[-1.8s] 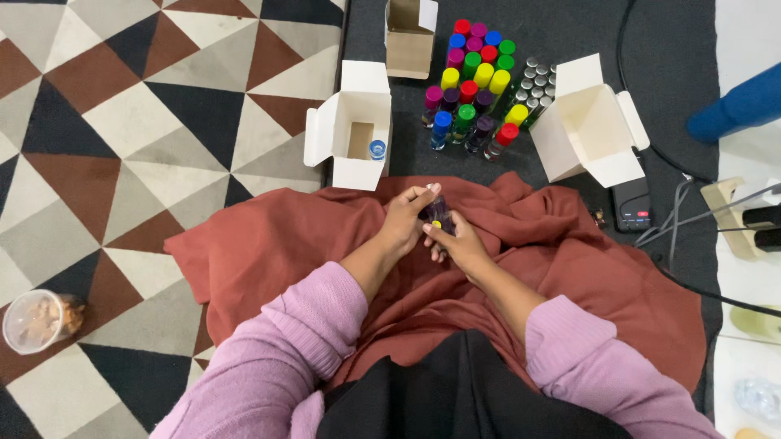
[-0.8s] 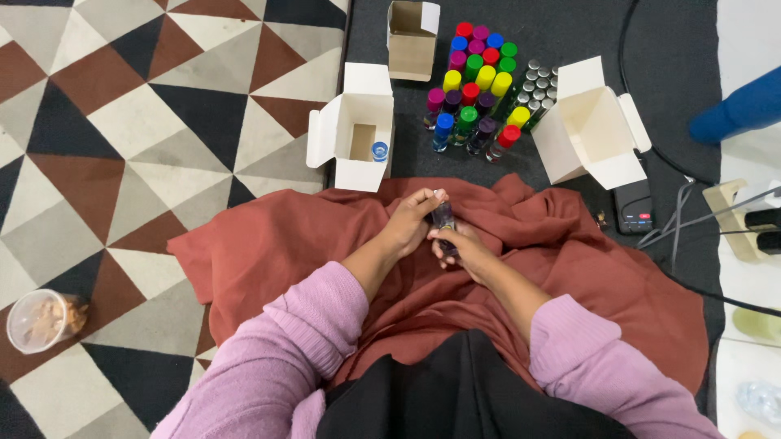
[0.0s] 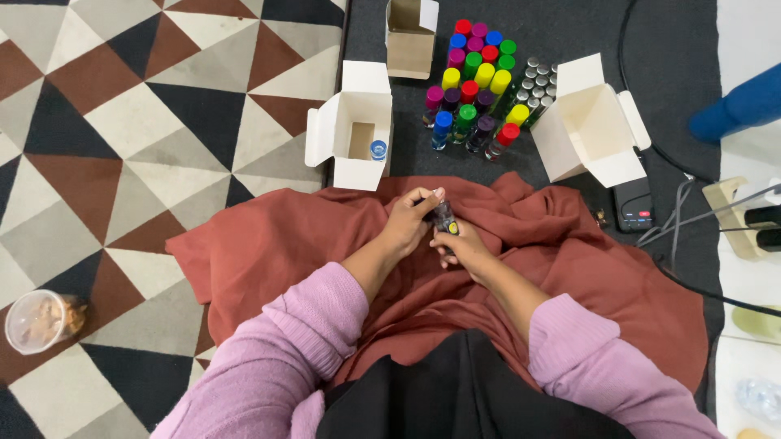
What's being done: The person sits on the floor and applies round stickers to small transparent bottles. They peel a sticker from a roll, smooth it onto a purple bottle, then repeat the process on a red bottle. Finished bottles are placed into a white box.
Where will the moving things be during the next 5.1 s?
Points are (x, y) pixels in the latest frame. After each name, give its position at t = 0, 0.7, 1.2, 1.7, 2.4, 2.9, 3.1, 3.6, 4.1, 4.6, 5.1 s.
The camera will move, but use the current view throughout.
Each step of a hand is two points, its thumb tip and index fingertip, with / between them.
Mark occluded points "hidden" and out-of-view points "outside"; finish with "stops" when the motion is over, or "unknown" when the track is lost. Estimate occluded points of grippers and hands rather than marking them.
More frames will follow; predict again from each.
small purple bottle with yellow sticker: (445, 219) (448, 218) (443, 220) (442, 224) (443, 231) (449, 231) (448, 232) (440, 224) (443, 213) (442, 201) (458, 200)
left hand: (442, 191)/(437, 201) (440, 191)/(450, 193) (438, 194)/(435, 202) (435, 198)/(432, 209) (434, 215)/(425, 216) (426, 205)/(418, 232) (421, 198)/(411, 226) (430, 190)/(414, 213) (426, 178)/(414, 208) (431, 175)/(426, 200) (439, 180)/(437, 204)
right hand: (431, 241)/(434, 236) (435, 236)/(434, 234) (428, 233)/(432, 232) (430, 237)/(446, 227) (437, 249)/(447, 230) (449, 250)/(452, 221) (442, 249)/(447, 221) (445, 224)/(436, 227) (435, 227)/(443, 210) (454, 201)/(447, 202) (450, 202)/(459, 191)

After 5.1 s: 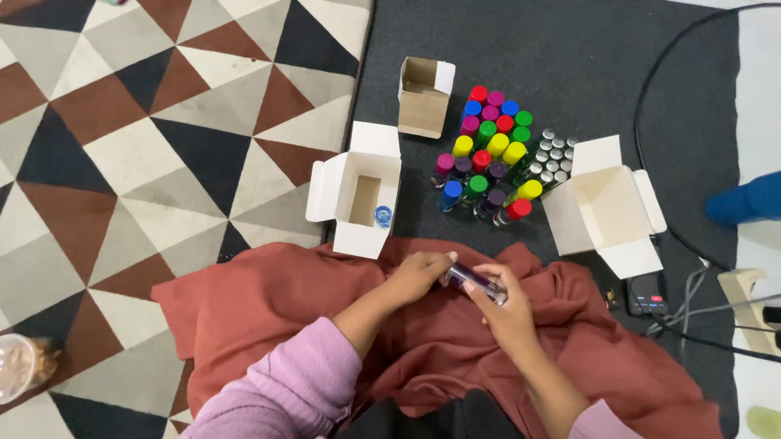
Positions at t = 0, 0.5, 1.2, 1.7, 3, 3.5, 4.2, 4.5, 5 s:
small purple bottle with yellow sticker: (473, 282) (472, 287) (467, 287) (464, 280) (456, 272) stops
empty white cardboard box: (604, 209) (604, 209) (604, 209) (604, 209) (624, 209) (621, 207) (615, 208) (604, 228) (596, 236)
left hand: (455, 260)/(451, 283) (456, 256)/(438, 286) (458, 258)/(440, 286) (455, 253)/(439, 283) (437, 249)/(428, 273) (436, 250)/(426, 273) stops
right hand: (465, 285)/(475, 271) (458, 295)/(466, 273) (477, 277)/(466, 288) (462, 287)/(468, 276) (587, 240)/(613, 227) (575, 241)/(595, 222) (565, 237)/(583, 223) (578, 229)/(580, 220) (625, 240)/(579, 216)

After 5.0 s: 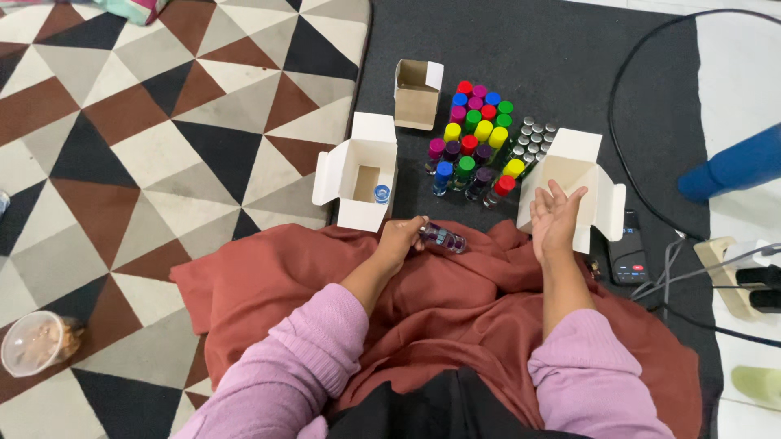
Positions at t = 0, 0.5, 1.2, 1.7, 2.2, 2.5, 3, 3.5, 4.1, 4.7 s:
small purple bottle with yellow sticker: (443, 238) (434, 233) (428, 256) (433, 254) (441, 238) (441, 246) (445, 240) (446, 237) (453, 237) (448, 229)
empty white cardboard box: (569, 195) (568, 199) (565, 194) (558, 195) (535, 149) stops
left hand: (428, 218)/(419, 241) (416, 217)/(409, 242) (416, 238)/(404, 264) (421, 238)/(414, 258) (424, 218)/(414, 245) (429, 216)/(421, 240) (430, 212)/(421, 240) (428, 214)/(420, 239) (434, 218)/(429, 245) (426, 209)/(422, 236)
right hand: (590, 189)/(554, 180) (585, 193)/(547, 188) (588, 193)/(549, 186) (573, 189)/(551, 183) (442, 252)/(438, 221) (454, 236)/(439, 248) (453, 233)/(448, 233) (445, 251)/(454, 233) (472, 230)/(463, 235) (456, 239)/(456, 225)

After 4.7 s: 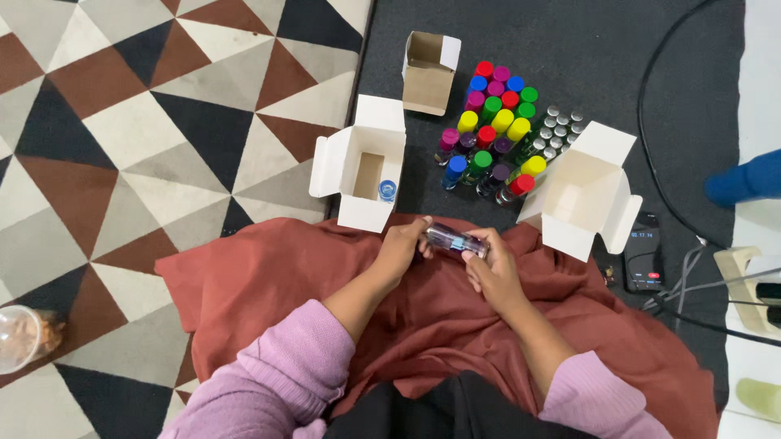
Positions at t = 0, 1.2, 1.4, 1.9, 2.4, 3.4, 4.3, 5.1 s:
small purple bottle with yellow sticker: (456, 241) (454, 239) (453, 240) (454, 243) (458, 244) (422, 191) (446, 248) (446, 252)
left hand: (434, 218)/(428, 248) (429, 218)/(425, 250) (429, 218)/(425, 249) (432, 222)/(425, 253) (433, 225)/(429, 252) (402, 177)/(402, 204) (431, 230)/(421, 255) (436, 235)/(420, 248)
right hand: (465, 253)/(465, 236) (461, 251)/(462, 230) (459, 252)/(463, 232) (464, 242)/(463, 253) (461, 244)/(462, 229) (432, 210)/(446, 212) (472, 276)/(480, 251) (435, 263)/(440, 242)

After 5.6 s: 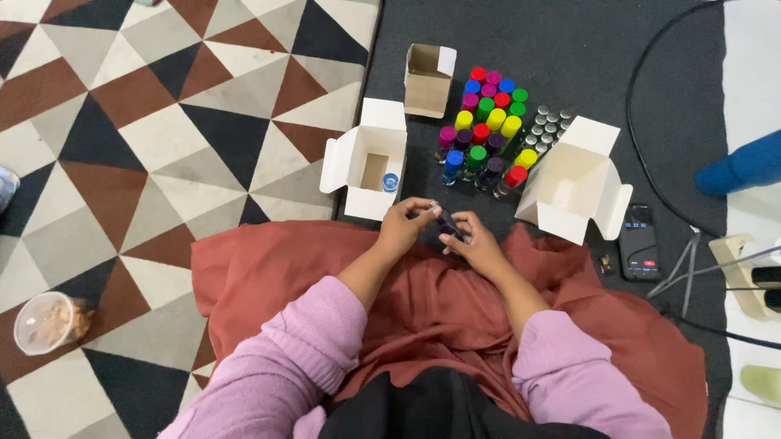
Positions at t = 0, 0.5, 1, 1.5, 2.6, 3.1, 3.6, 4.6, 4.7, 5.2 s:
right hand: (442, 239)/(451, 218) (446, 228)/(451, 211) (463, 215)/(446, 224) (453, 221)/(439, 231) (446, 235)/(449, 216) (441, 242)/(447, 214) (439, 234)/(443, 223) (440, 241)/(454, 227) (441, 241)/(453, 227) (447, 234)/(455, 225)

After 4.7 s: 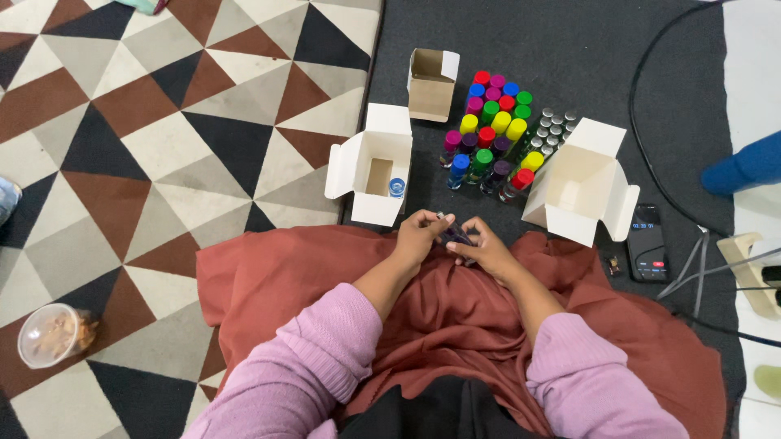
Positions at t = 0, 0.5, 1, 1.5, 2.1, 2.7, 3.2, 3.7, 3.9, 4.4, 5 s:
right hand: (448, 247)/(460, 233) (455, 240)/(462, 231) (452, 238)/(449, 233) (451, 247)/(458, 227) (457, 234)/(452, 233) (466, 225)/(455, 232) (454, 243)/(456, 232) (454, 238)/(450, 238) (458, 233)/(448, 238) (455, 235)/(448, 230) (450, 244)/(446, 229)

